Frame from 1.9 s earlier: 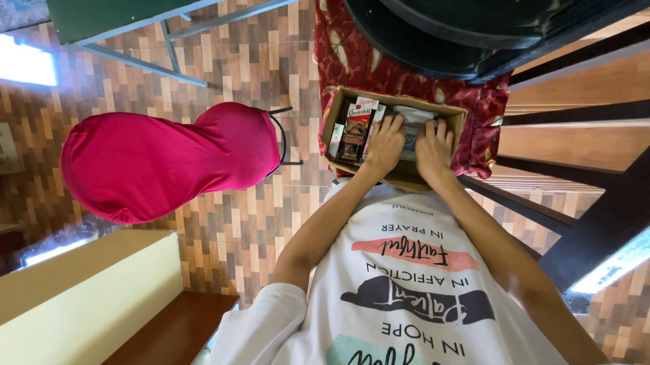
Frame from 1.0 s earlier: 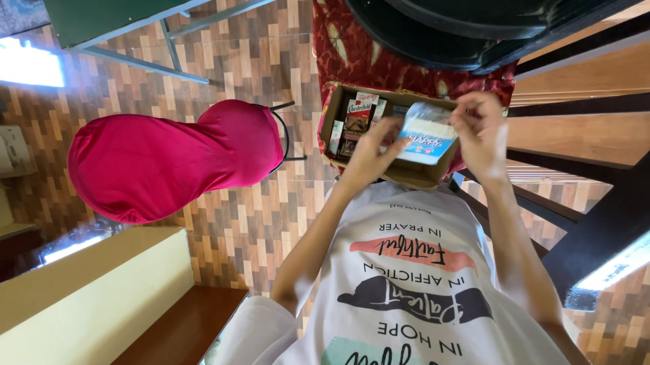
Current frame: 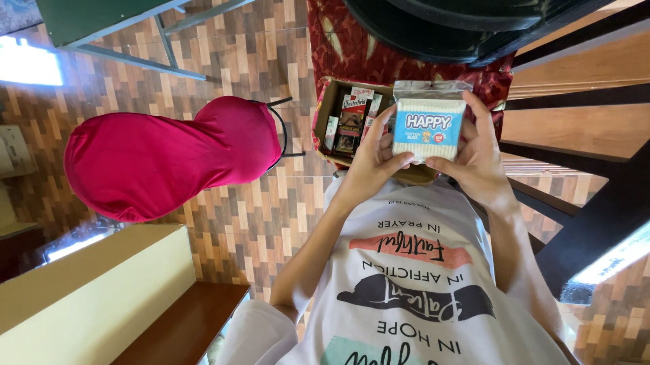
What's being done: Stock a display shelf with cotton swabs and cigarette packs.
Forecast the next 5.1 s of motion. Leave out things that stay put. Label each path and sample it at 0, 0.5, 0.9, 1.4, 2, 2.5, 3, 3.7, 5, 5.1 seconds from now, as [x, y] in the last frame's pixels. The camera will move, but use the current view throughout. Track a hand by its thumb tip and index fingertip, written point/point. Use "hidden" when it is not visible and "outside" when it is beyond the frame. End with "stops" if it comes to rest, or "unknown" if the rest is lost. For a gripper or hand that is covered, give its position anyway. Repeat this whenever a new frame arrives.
blue and white Happy cotton swab pack: [428, 124] [426, 127] [429, 127] [424, 131] [429, 128] [429, 129] [429, 129] [425, 132] [410, 132] [410, 132]
left hand: [411, 157]/[395, 106] [405, 160]/[395, 110] [414, 164]/[409, 134] [402, 165]/[402, 140] [398, 161]/[399, 133] [395, 164]/[400, 143] [397, 162]/[401, 142] [405, 166]/[404, 146] stops
right hand: [428, 162]/[466, 92] [428, 163]/[476, 90] [429, 157]/[463, 96] [425, 163]/[431, 129] [426, 162]/[433, 131] [425, 164]/[433, 129] [425, 165]/[431, 132] [426, 168]/[431, 135] [436, 165]/[430, 130] [434, 166]/[429, 129]

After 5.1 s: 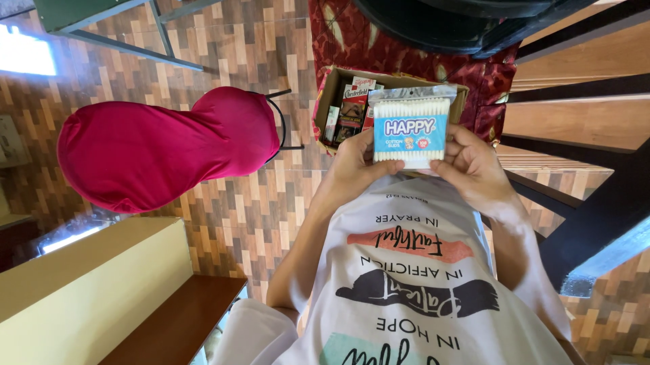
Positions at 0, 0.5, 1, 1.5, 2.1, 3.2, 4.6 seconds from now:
blue and white Happy cotton swab pack: [409, 129] [410, 127] [413, 131] [416, 132] [417, 148] [419, 153] hidden
left hand: [401, 166]/[398, 143] [404, 163]/[399, 142] [401, 166]/[402, 139] [405, 167]/[405, 140] [400, 145]/[401, 141] [401, 135]/[403, 127] unknown
right hand: [432, 164]/[428, 126] [434, 156]/[428, 124] [424, 170]/[428, 132] [421, 167]/[427, 130] [444, 134]/[438, 119] [446, 135]/[440, 127] unknown

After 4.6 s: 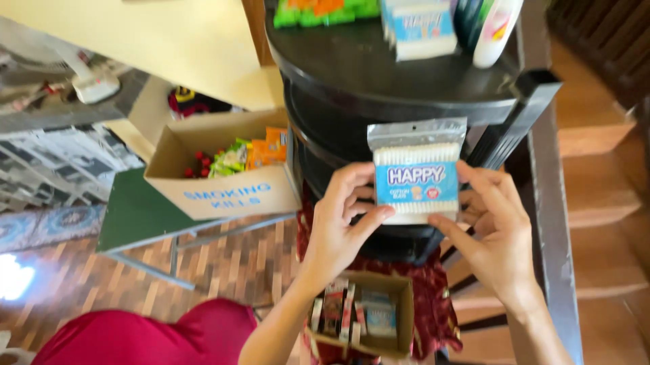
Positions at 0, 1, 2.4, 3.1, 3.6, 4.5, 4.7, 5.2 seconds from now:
blue and white Happy cotton swab pack: [416, 175] [421, 11] [423, 29] outside hidden hidden hidden hidden
blue and white Happy cotton swab pack: [380, 317] [380, 317] [380, 317] [380, 317] [380, 317] [380, 317] [380, 317] [352, 316]
left hand: [391, 210]/[374, 170] [406, 29]/[389, 4] [410, 47]/[391, 27] [436, 91]/[430, 82] [394, 227]/[389, 223] [348, 342]/[348, 335] [350, 341]/[349, 335] [345, 333]/[348, 317]
right hand: [436, 218]/[454, 163] [440, 45]/[443, 28] [433, 55]/[439, 58] [432, 98]/[434, 79] [392, 229]/[392, 220] [358, 350]/[359, 336] [362, 348]/[359, 332] [367, 338]/[361, 317]

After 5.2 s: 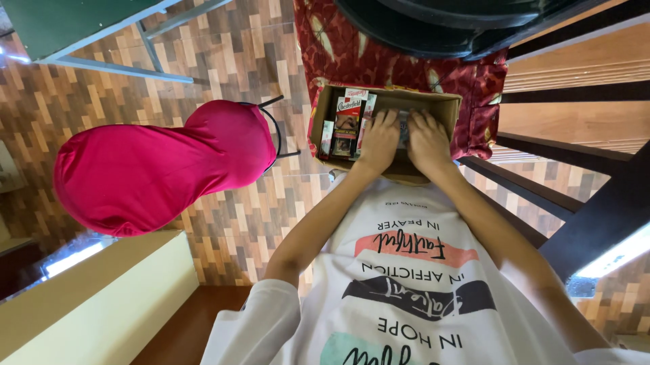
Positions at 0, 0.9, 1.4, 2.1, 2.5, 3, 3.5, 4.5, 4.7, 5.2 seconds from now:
blue and white Happy cotton swab pack: [403, 128] [413, 169] [427, 177] [430, 179] [424, 182] [425, 183] [422, 187] [429, 149] stops
left hand: [389, 136]/[394, 118] [400, 129]/[387, 102] [408, 134]/[389, 113] [398, 129]/[396, 129] [387, 122]/[384, 128] [402, 138]/[403, 134] [404, 134]/[403, 125] [410, 159]/[393, 109] [408, 158]/[401, 132] [398, 164]/[401, 139]
right hand: [416, 141]/[411, 116] [434, 128]/[435, 124] [429, 138]/[429, 132] [443, 128]/[452, 131] [439, 132]/[437, 124] [433, 139]/[432, 131] [422, 136]/[426, 132] [415, 160]/[429, 105] [415, 161]/[423, 116] [420, 168]/[417, 143]

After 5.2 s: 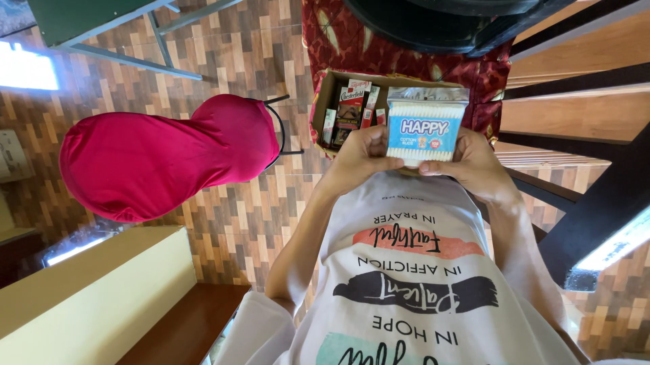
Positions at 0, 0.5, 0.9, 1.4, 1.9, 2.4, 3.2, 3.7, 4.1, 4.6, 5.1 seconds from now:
left hand: [401, 163]/[405, 140] [397, 159]/[403, 136] [397, 162]/[401, 140] [391, 159]/[398, 133] [391, 149]/[401, 146] [397, 155]/[407, 158] [401, 151]/[409, 147] [414, 157]/[409, 133] [419, 162]/[407, 124] [423, 154]/[408, 116] [420, 152]/[409, 113]
right hand: [423, 168]/[421, 145] [432, 159]/[428, 135] [434, 158]/[430, 132] [438, 158]/[432, 127] [442, 159]/[453, 109] [439, 142]/[465, 94] [438, 144]/[466, 92] [432, 162]/[467, 87] [438, 169]/[466, 88] [444, 154]/[473, 90] [427, 151]/[483, 82]

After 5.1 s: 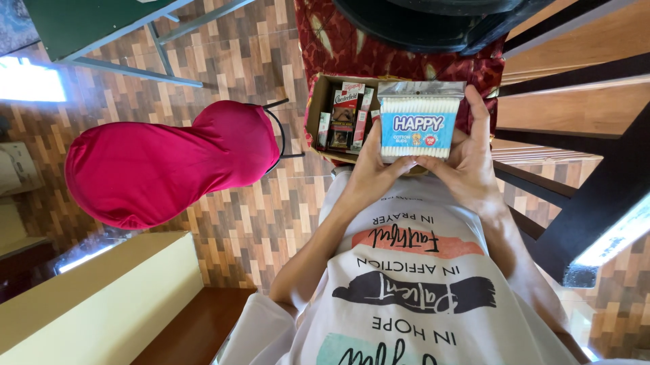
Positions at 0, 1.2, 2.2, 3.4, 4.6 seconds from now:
right hand: [421, 156]/[474, 89] [436, 145]/[454, 98] unknown

